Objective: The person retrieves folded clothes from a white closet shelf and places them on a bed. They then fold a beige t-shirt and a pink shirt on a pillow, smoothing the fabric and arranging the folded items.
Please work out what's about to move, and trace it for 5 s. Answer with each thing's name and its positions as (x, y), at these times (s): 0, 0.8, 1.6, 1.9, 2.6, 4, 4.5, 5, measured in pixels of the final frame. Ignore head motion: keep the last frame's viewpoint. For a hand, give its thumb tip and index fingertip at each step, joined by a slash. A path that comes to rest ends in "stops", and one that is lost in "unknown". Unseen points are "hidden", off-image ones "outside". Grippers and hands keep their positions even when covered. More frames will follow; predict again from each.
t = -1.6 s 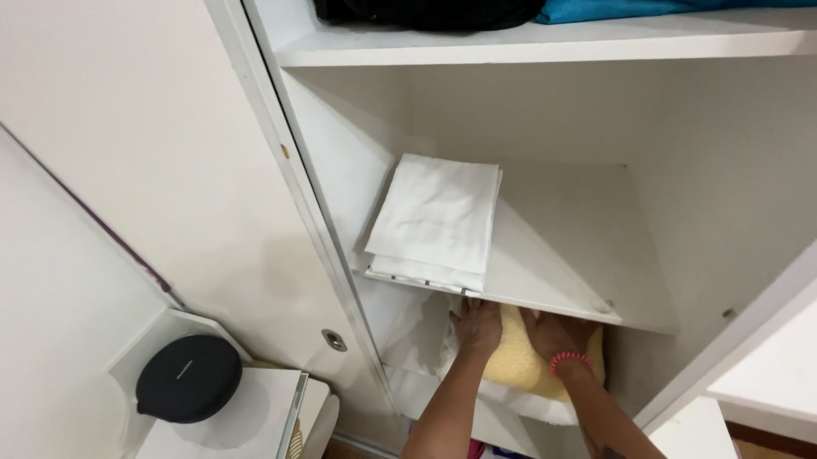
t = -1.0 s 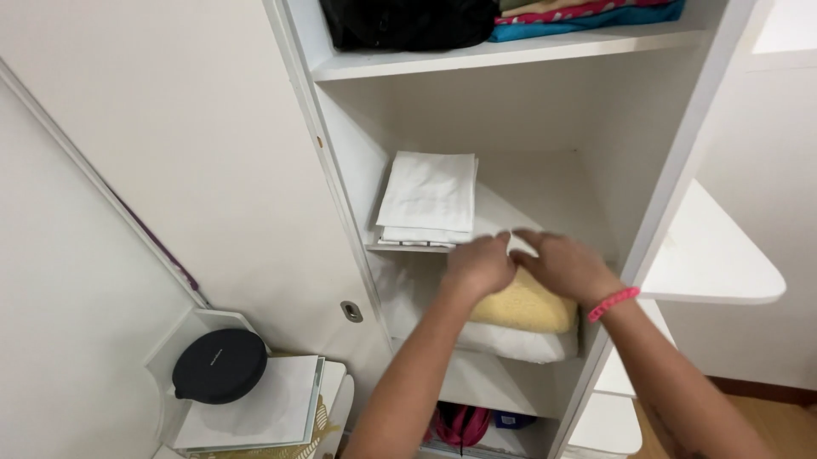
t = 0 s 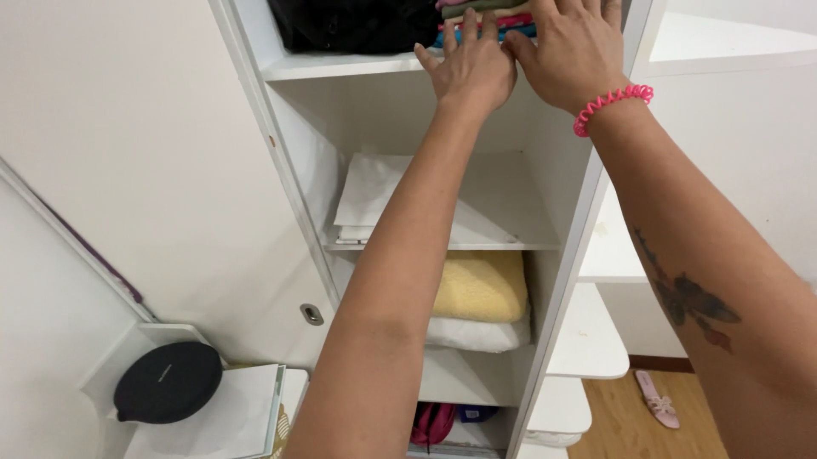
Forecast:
pink button shirt: (457, 4) outside outside outside (504, 5) (543, 50) (471, 99) (155, 335)
beige t-shirt: (508, 11) hidden hidden hidden (524, 36) (543, 126) hidden hidden
teal garment: (513, 32) (517, 56) hidden hidden (520, 63) (510, 146) hidden hidden
hot pink printed shirt: (513, 20) (515, 44) (525, 47) (531, 43) (525, 48) (543, 137) (470, 190) (225, 434)
olive green garment: (492, 5) (509, 25) (525, 27) (529, 26) (522, 26) (495, 124) (406, 190) outside
left hand: (496, 59)/(487, 15) (500, 49)/(490, 14) (501, 69)/outside (510, 66)/outside (488, 61)/outside (489, 71)/(498, 79) (407, 129)/(418, 121) (90, 423)/(112, 377)

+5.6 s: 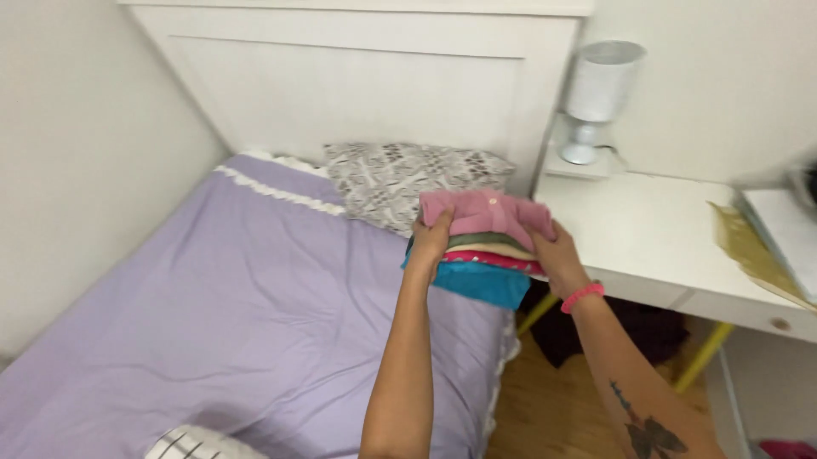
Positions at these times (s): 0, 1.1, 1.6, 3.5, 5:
pink button shirt: (485, 214) (271, 304) (321, 347) (310, 228) (310, 228)
beige t-shirt: (492, 249) (317, 369) (317, 369) (359, 346) (325, 259)
teal garment: (479, 280) (268, 288) stops
hot pink printed shirt: (492, 260) (301, 380) stops
olive green garment: (485, 238) (351, 235) stops
white grid-patterned pillow: (198, 446) (198, 446) (198, 446) (198, 446) outside
left hand: (452, 207)/(429, 212) (299, 267)/(301, 268) (283, 376)/(269, 369) (333, 314)/(328, 309) outside
right hand: (529, 224)/(529, 214) (331, 250)/(328, 232) (344, 341)/(344, 302) (350, 361)/(354, 352) outside/(219, 436)

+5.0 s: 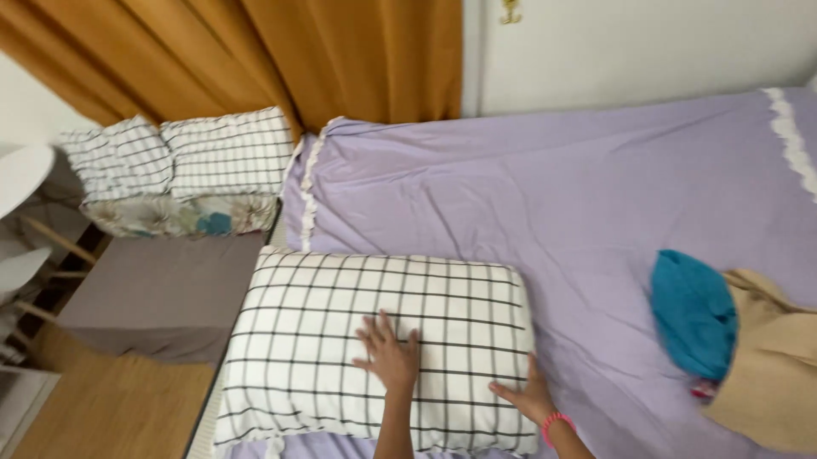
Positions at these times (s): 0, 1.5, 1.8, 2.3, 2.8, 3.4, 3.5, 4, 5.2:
beige t-shirt: (772, 363) (772, 363) (772, 363) (772, 363) (772, 363) (772, 363) (772, 363) (799, 343) outside
white grid-patterned pillow: (380, 351) (497, 317) (708, 404) (697, 450) (671, 424) (682, 432) stops
left hand: (417, 336)/(384, 314) (473, 386)/(479, 365) outside (713, 411)/(684, 382) (675, 424)/(655, 385) (687, 356)/(650, 321) (734, 357)/(700, 320) (748, 382)/(721, 341) (690, 364)/(676, 355)
right hand: (489, 386)/(533, 352) (658, 333)/(657, 305) outside outside (756, 450)/(798, 420) outside (807, 376)/(813, 341) (770, 358)/(756, 349) outside

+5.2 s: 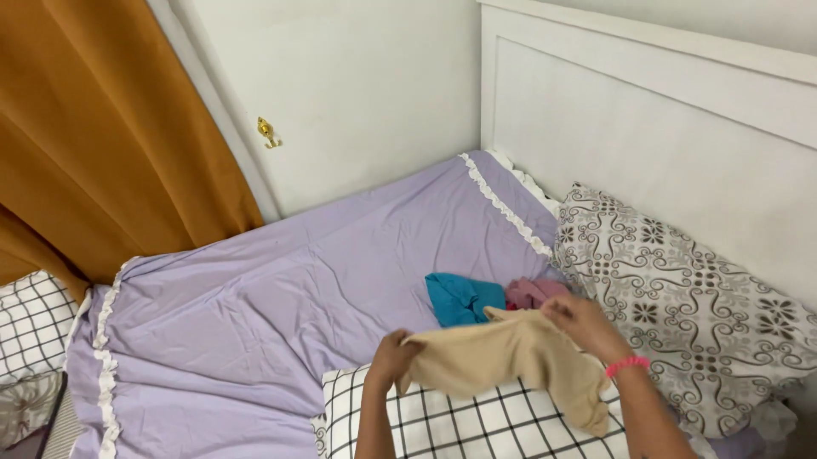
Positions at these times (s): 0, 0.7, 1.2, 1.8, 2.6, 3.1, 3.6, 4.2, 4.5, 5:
beige t-shirt: (504, 357) (478, 368) (509, 305) (551, 234) (538, 289) (531, 322) (527, 331) (516, 325) (519, 329) (507, 293)
left hand: (421, 343)/(418, 341) (521, 378)/(520, 350) (540, 236)/(544, 217) (546, 129)/(549, 127) (563, 238)/(558, 220) (528, 283)/(537, 267) (522, 284)/(525, 274) (524, 281)/(522, 282) (522, 282)/(520, 281) (494, 222)/(482, 224)
right hand: (547, 312)/(547, 312) (548, 364)/(561, 349) (570, 227)/(567, 203) (613, 107)/(618, 96) (557, 201)/(549, 190) (542, 241)/(535, 228) (532, 286)/(532, 281) (537, 307)/(540, 290) (542, 287)/(527, 287) (539, 277)/(538, 273)

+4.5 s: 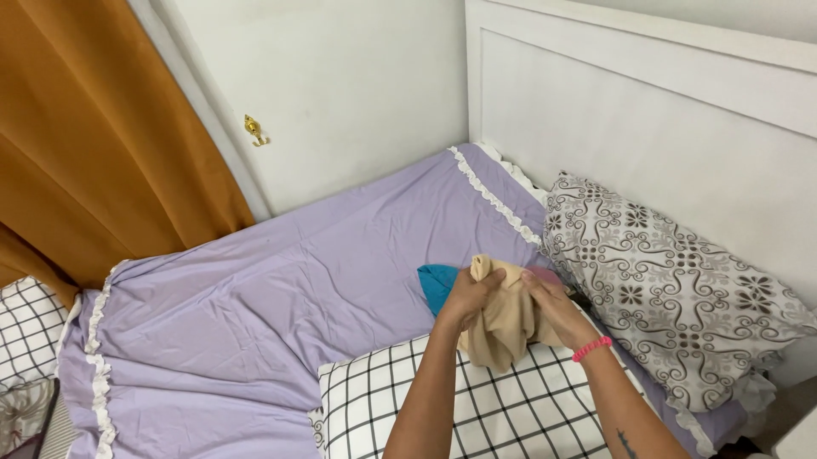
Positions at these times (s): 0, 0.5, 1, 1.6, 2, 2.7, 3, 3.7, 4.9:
beige t-shirt: (504, 319) (491, 283) (463, 213) (483, 227) (474, 311) (479, 368) (478, 370) (460, 325) (472, 383)
left hand: (507, 273)/(505, 272) (477, 214)/(466, 217) (375, 105)/(368, 110) (354, 172)/(355, 174) (339, 319)/(341, 323) (387, 406)/(384, 410) (361, 374)/(369, 379) (348, 291)/(344, 294) (354, 435)/(359, 441)
right hand: (526, 277)/(512, 278) (522, 267)/(522, 263) (531, 175)/(537, 174) (607, 179)/(615, 172) (661, 329)/(650, 323) (592, 377)/(587, 374) (581, 358)/(583, 365) (553, 292)/(565, 297) (596, 371)/(602, 374)

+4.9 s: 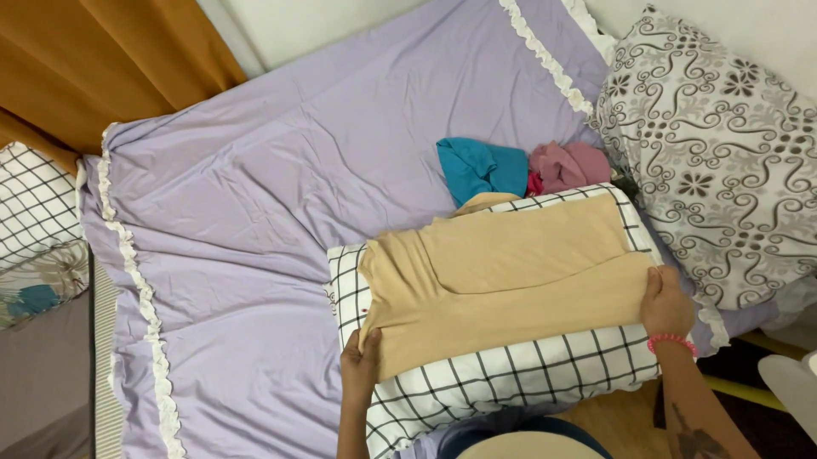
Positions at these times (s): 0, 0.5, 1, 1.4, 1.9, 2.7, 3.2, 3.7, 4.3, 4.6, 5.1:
beige t-shirt: (504, 283) (506, 289) (507, 278) (505, 275) (510, 277) (499, 277) (498, 280) (504, 277) (529, 277) (538, 280) (537, 277)
left hand: (380, 332)/(385, 336) (397, 297)/(389, 314) (393, 297)/(375, 294) (383, 308)/(371, 308) (378, 324)/(369, 315) (448, 303)/(430, 272) (471, 305)/(456, 275) (382, 271)/(364, 266) (423, 262)/(415, 260) (462, 295)/(459, 298) (423, 258)/(414, 250)
right hand: (649, 272)/(654, 274) (629, 259)/(637, 262) (595, 255)/(615, 246) (471, 345)/(469, 296) (479, 357)/(463, 329) (573, 274)/(589, 246) (517, 284)/(529, 251) (513, 235)/(523, 217) (409, 235)/(427, 222) (418, 254)/(423, 243) (473, 199)/(470, 201)

